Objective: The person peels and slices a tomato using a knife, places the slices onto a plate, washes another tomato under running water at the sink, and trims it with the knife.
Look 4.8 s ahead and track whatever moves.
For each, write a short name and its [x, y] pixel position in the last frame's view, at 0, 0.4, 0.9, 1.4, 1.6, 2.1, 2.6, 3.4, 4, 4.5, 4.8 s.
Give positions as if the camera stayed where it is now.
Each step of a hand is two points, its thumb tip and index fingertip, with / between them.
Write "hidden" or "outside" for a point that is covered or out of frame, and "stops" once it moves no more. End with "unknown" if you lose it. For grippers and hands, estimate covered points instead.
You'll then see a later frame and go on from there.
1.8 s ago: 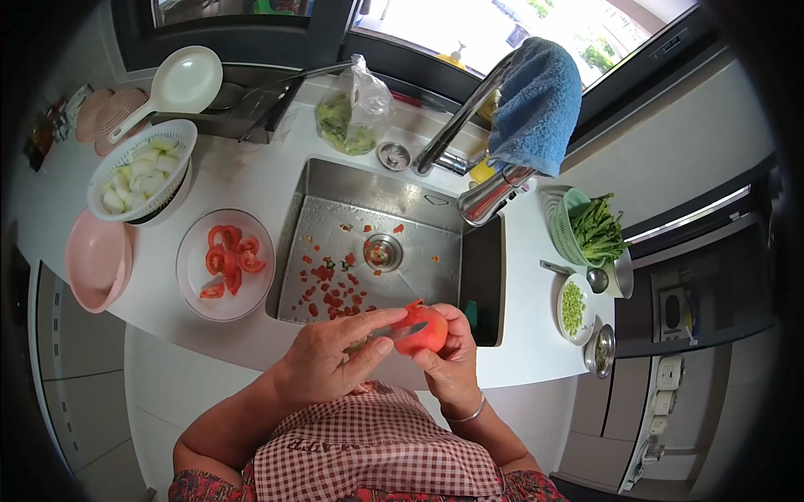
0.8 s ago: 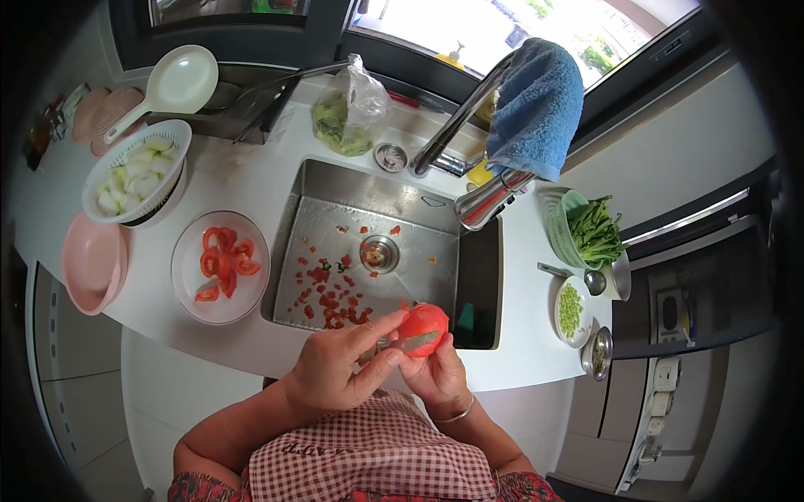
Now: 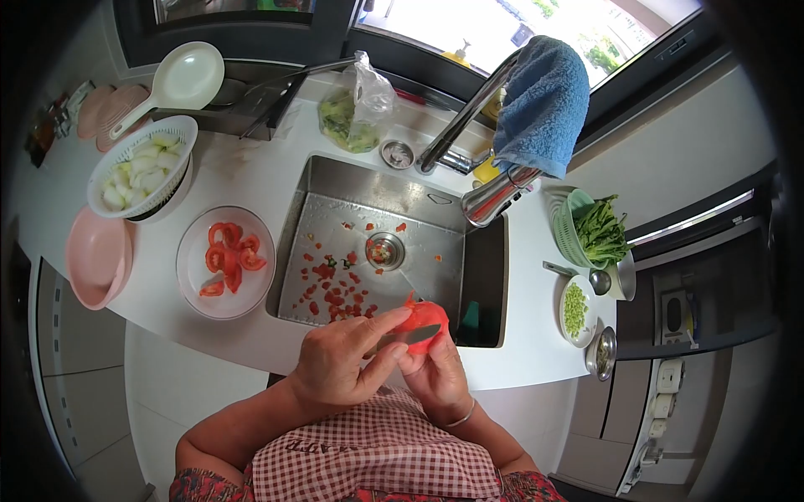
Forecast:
red tomato: [423, 326] [418, 336] [430, 320] [416, 317] [416, 315] [438, 329] [390, 372] [239, 310] [237, 291] [219, 306] [220, 305]
small paring knife: [404, 338] [366, 301] [358, 304] [362, 293] [345, 309] [339, 365] [360, 376] [191, 320] [214, 322] [212, 331] [220, 327]
left hand: [393, 349]/[400, 312] [369, 303]/[385, 290] [370, 310]/[356, 306] [353, 326]/[355, 287] [341, 317]/[335, 296] [359, 361]/[351, 344] [392, 395]/[387, 353] [195, 332]/[201, 311] [209, 341]/[206, 330] [214, 344]/[205, 337] [219, 339]/[211, 332]
right hand: [444, 340]/[418, 305] [444, 344]/[413, 310] [456, 317]/[428, 300] [446, 313]/[424, 291] [444, 307]/[417, 293] [462, 321]/[435, 318] [408, 353]/[377, 357] [246, 313]/[241, 295] [243, 294]/[241, 270] [227, 309]/[218, 297] [224, 313]/[217, 296]

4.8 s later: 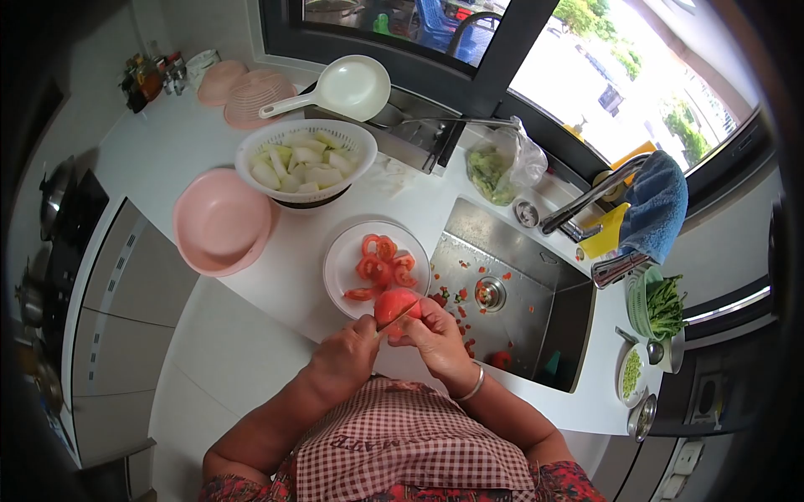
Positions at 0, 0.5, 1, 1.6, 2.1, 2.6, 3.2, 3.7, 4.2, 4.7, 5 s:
red tomato: [397, 310] [392, 306] [385, 301] [388, 300] [402, 285] [407, 289] [397, 291] [399, 294] [397, 286] [397, 291] [387, 300]
small paring knife: [382, 329] [375, 323] [372, 316] [359, 295] [348, 292] [374, 315] [375, 299] [358, 284] [373, 311] [372, 305] [360, 285]
left hand: [379, 339]/[368, 332] [367, 336]/[362, 325] [367, 321]/[366, 303] [361, 295]/[364, 316] [352, 309]/[354, 301] [367, 332]/[362, 318] [367, 315]/[361, 305] [359, 306]/[351, 297] [366, 327]/[360, 315] [364, 319]/[360, 304] [360, 303]/[352, 295]
right hand: [402, 318]/[392, 301] [402, 314]/[389, 302] [393, 308]/[381, 297] [398, 302]/[385, 287] [407, 294]/[399, 268] [405, 300]/[411, 278] [401, 298]/[400, 280] [402, 296]/[397, 278] [401, 295]/[407, 277] [413, 289]/[401, 279] [396, 297]/[385, 282]

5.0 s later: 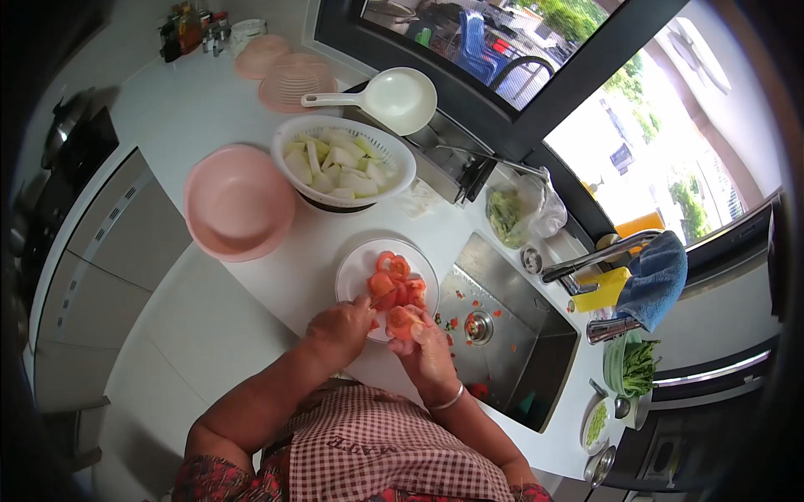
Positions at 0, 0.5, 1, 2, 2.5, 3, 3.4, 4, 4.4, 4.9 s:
red tomato: [402, 323] [411, 309] [406, 314] [402, 316] [400, 315] [399, 317] [401, 318] [410, 318] stops
small paring knife: [374, 301] [386, 331] [396, 325] [391, 321] [383, 312] [379, 313] [371, 301] [398, 336] [395, 330] [395, 340]
left hand: [371, 320]/[364, 310] [381, 346]/[372, 337] [390, 341]/[381, 326] [380, 336]/[379, 319] [380, 326]/[384, 295] [374, 329]/[377, 301] [366, 321]/[368, 293] [389, 343]/[398, 318] [388, 340]/[398, 318] [389, 351]/[399, 320]
right hand: [413, 322]/[402, 305] [412, 319]/[419, 300] [403, 327]/[411, 310] [405, 326]/[403, 313] [405, 316]/[396, 302] [403, 323]/[400, 308] [401, 327]/[403, 310] [403, 338]/[411, 297] [422, 330]/[412, 304] [423, 333]/[410, 306]

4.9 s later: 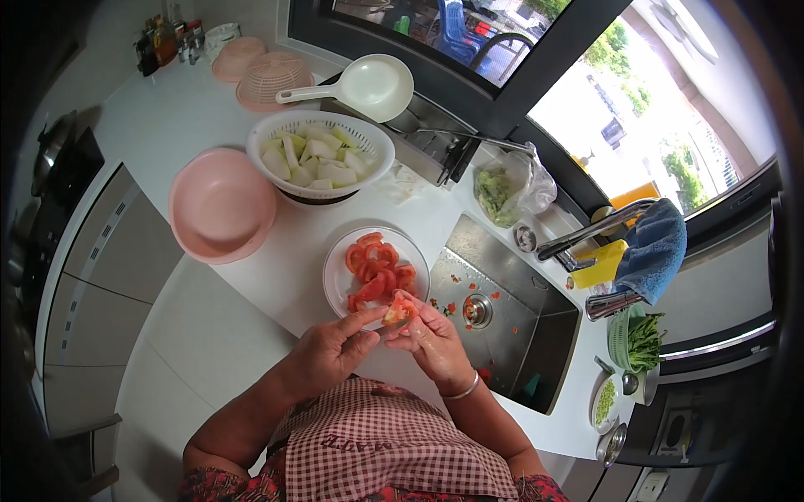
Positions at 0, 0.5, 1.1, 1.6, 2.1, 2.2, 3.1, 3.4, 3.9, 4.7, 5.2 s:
red tomato: [400, 310] [396, 310] [398, 315] [435, 353] [520, 373] [526, 370] [392, 298] [390, 296] [394, 298] [391, 305] [387, 319]
small paring knife: [382, 329] [387, 320] [380, 317] [425, 345] [468, 339] [477, 343] [371, 318] [370, 316] [378, 314] [378, 320] [377, 321]
left hand: [375, 341]/[385, 309] [380, 332]/[385, 304] [377, 325]/[388, 307] [415, 348]/[431, 338] [471, 350]/[460, 321] [477, 352]/[470, 323] [368, 334]/[366, 324] [366, 331]/[361, 324] [373, 329]/[367, 324] [375, 332]/[369, 324] [376, 330]/[380, 311]
right hand: [412, 320]/[397, 294] [404, 322]/[392, 294] [409, 320]/[395, 299] [453, 345]/[426, 334] [535, 379]/[516, 357] [541, 375]/[523, 354] [407, 297]/[400, 293] [405, 296]/[400, 290] [405, 300]/[401, 293] [405, 306]/[396, 303] [392, 317]/[384, 316]

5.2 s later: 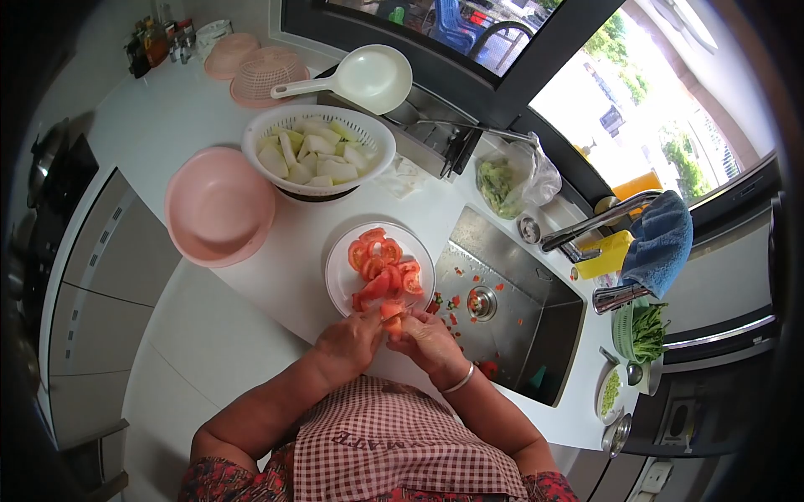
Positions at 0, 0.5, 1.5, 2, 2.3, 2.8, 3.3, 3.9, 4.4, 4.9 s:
red tomato: [393, 318] [401, 329] [381, 292] [386, 305] [396, 298] [401, 302] [406, 296] [407, 294] [403, 300] [395, 308]
small paring knife: [383, 320] [368, 312] [335, 294] [365, 285] [368, 290] [373, 294] [382, 312] [381, 310] [378, 313] [387, 310]
left hand: [383, 329]/[385, 310] [376, 319]/[375, 301] [337, 312]/[346, 310] [371, 293]/[381, 301] [383, 298]/[388, 301] [374, 301]/[387, 304] [370, 325]/[369, 311] [371, 326]/[370, 312] [370, 327]/[367, 313] [373, 324]/[372, 308]
right hand: [398, 316]/[390, 314] [402, 325]/[394, 318] [382, 312]/[382, 289] [402, 331]/[409, 303] [389, 322]/[411, 278] [393, 322]/[407, 284] [404, 310]/[407, 286] [402, 316]/[396, 292] [418, 296]/[403, 285] [407, 304]/[390, 294]

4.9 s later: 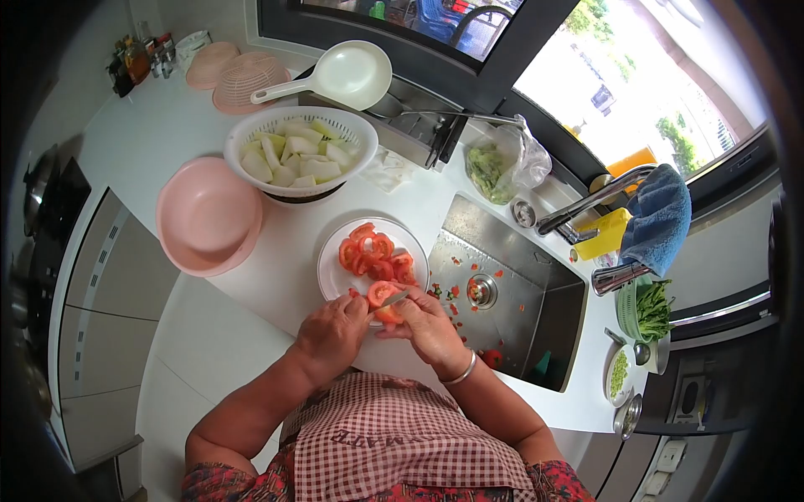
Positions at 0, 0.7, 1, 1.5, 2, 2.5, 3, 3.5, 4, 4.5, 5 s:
red tomato: [387, 302] [389, 303] [389, 303] [389, 300] [393, 283] [394, 293] [399, 299] [401, 297] [397, 292] [392, 288] [387, 302]
small paring knife: [379, 305] [374, 307] [369, 305] [359, 281] [379, 302] [387, 298] [374, 292] [372, 299] [369, 306] [367, 313] [369, 314]
left hand: [366, 320]/[364, 304] [363, 320]/[361, 306] [361, 316]/[361, 297] [355, 297]/[352, 280] [369, 318]/[366, 298] [374, 316]/[382, 288] [366, 293]/[381, 294] [491, 328]/[483, 311] [460, 326]/[458, 309] [361, 330]/[357, 315] [364, 331]/[358, 322]
right hand: [399, 298]/[382, 289] [401, 295]/[384, 291] [401, 293]/[383, 290] [398, 288]/[385, 286] [403, 288]/[397, 267] [401, 295]/[391, 275] [410, 299]/[398, 280] [411, 306]/[402, 284] [410, 306]/[402, 282] [406, 287]/[396, 272] [399, 299]/[386, 283]

